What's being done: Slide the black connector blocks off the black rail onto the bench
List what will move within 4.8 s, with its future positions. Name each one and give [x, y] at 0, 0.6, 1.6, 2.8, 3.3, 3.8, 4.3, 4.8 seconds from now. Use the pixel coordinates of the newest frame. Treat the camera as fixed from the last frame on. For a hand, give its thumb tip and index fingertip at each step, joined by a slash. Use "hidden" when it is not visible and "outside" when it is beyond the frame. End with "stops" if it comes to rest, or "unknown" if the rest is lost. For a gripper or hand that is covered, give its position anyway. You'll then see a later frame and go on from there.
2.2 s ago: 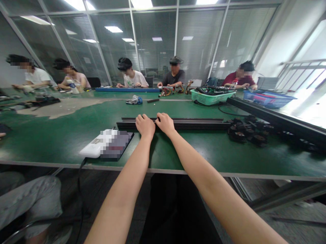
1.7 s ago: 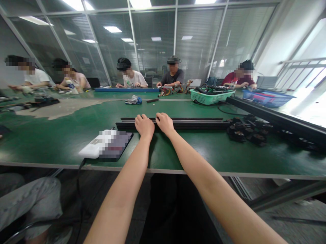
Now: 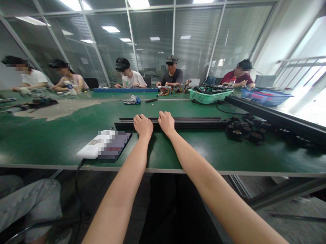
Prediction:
black connector block: hidden hidden [162, 119] [166, 120] [170, 119] [171, 118] [172, 119] [174, 119]
right hand: [161, 117]/[159, 117] [162, 117]/[159, 117] [163, 119]/[160, 120] [166, 119]/[163, 120] [169, 119]/[166, 120] [169, 118]/[167, 120] [171, 118]/[169, 120] [173, 118]/[171, 119]

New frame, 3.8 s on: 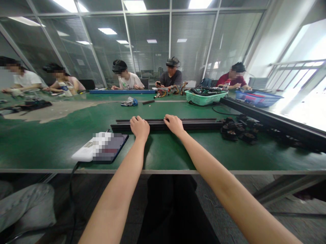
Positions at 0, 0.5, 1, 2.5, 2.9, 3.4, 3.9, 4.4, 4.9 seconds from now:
black connector block: [167, 120] [169, 120] [170, 120] [174, 119] [175, 119] [176, 119] [177, 119] stops
right hand: [165, 120]/[164, 122] [168, 120]/[166, 121] [170, 119]/[167, 121] [175, 119]/[173, 119] [176, 119]/[174, 117] [177, 119]/[174, 118] [178, 119]/[176, 118] stops

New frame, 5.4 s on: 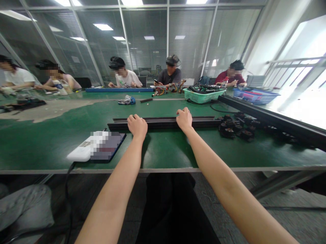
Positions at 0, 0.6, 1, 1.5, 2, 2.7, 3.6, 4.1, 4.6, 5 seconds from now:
black connector block: hidden hidden hidden hidden hidden [189, 115] [193, 117] [195, 117] [198, 116] [199, 117]
right hand: [180, 116]/[176, 115] [183, 116]/[178, 115] [184, 116]/[180, 115] [186, 116]/[181, 115] [188, 116]/[184, 115] [188, 117]/[185, 118] [191, 117]/[187, 115] [195, 117]/[191, 116] [199, 117]/[195, 115] [200, 117]/[197, 115]

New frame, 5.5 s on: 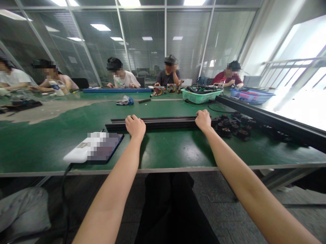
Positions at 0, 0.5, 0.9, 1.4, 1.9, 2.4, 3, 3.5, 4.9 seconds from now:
right hand: [200, 117]/[196, 115] [200, 117]/[197, 115] [201, 117]/[197, 115] [202, 117]/[199, 115] [204, 117]/[200, 115] [206, 118]/[203, 116] [208, 116]/[206, 116] [211, 117]/[210, 117] [212, 117]/[213, 115]

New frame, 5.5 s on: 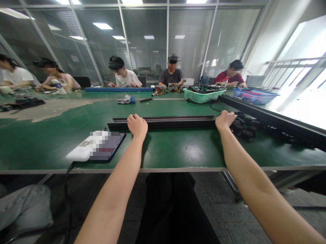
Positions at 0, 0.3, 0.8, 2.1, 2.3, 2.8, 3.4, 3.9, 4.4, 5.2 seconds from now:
left hand: [141, 119]/[138, 117] [141, 119]/[139, 116] [141, 119]/[139, 116] [131, 116]/[133, 115] stops

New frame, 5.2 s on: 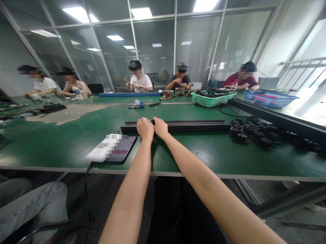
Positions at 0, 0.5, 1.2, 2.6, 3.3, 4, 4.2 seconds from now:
black connector block: [153, 122] [154, 122] [155, 121] [159, 122] [159, 122] [161, 122] [163, 121]
right hand: [152, 122]/[152, 122] [152, 122]/[153, 122] [153, 123]/[154, 122] [157, 123]/[157, 123] [157, 123]/[157, 123] [160, 123]/[159, 123] [160, 123]/[160, 122]

